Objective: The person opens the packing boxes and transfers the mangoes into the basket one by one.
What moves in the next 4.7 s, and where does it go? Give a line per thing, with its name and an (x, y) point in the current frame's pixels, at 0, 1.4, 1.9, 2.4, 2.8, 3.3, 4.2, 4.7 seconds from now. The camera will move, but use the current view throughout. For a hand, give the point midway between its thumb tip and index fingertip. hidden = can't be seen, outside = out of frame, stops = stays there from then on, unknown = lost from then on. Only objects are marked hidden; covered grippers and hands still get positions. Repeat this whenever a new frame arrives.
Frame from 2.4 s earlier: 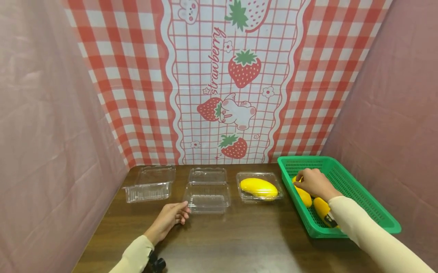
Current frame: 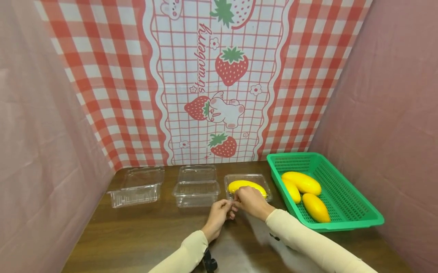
right hand: (239, 202) (235, 198) (234, 195) (236, 198) (244, 199) (251, 197) (250, 173) (253, 161)

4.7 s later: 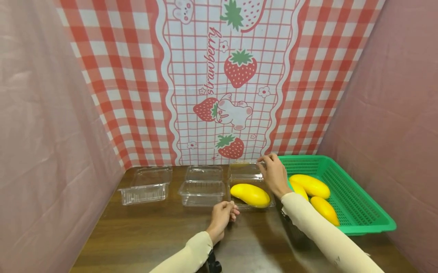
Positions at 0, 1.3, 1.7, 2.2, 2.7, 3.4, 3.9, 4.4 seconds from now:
right hand: (261, 162) (269, 168) (271, 175) (270, 176) (269, 176) (261, 177) (254, 192) (255, 197)

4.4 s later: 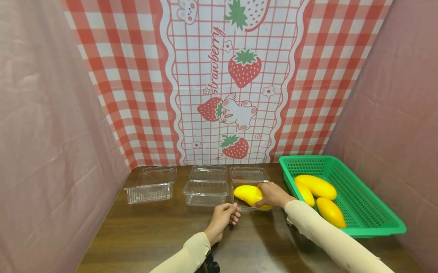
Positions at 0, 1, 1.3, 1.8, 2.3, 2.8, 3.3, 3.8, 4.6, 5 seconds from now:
yellow mango: (253, 196) (253, 194) (255, 192) (254, 189) (255, 186) (258, 182) (262, 180) (267, 177) (278, 173) (284, 172)
right hand: (259, 198) (260, 199) (261, 196) (260, 192) (261, 190) (264, 185) (267, 183) (272, 181) (282, 177) (288, 177)

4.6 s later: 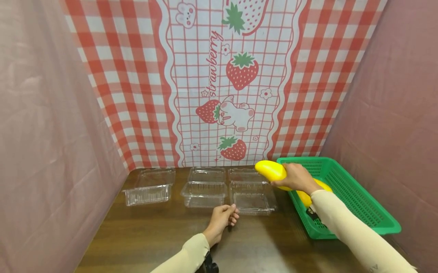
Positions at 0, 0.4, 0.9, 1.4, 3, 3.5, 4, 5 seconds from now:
yellow mango: (275, 174) (281, 173) (289, 172) (298, 172) (335, 183) (340, 187) hidden hidden
right hand: (280, 178) (285, 177) (293, 178) (302, 179) (338, 187) (344, 187) unknown

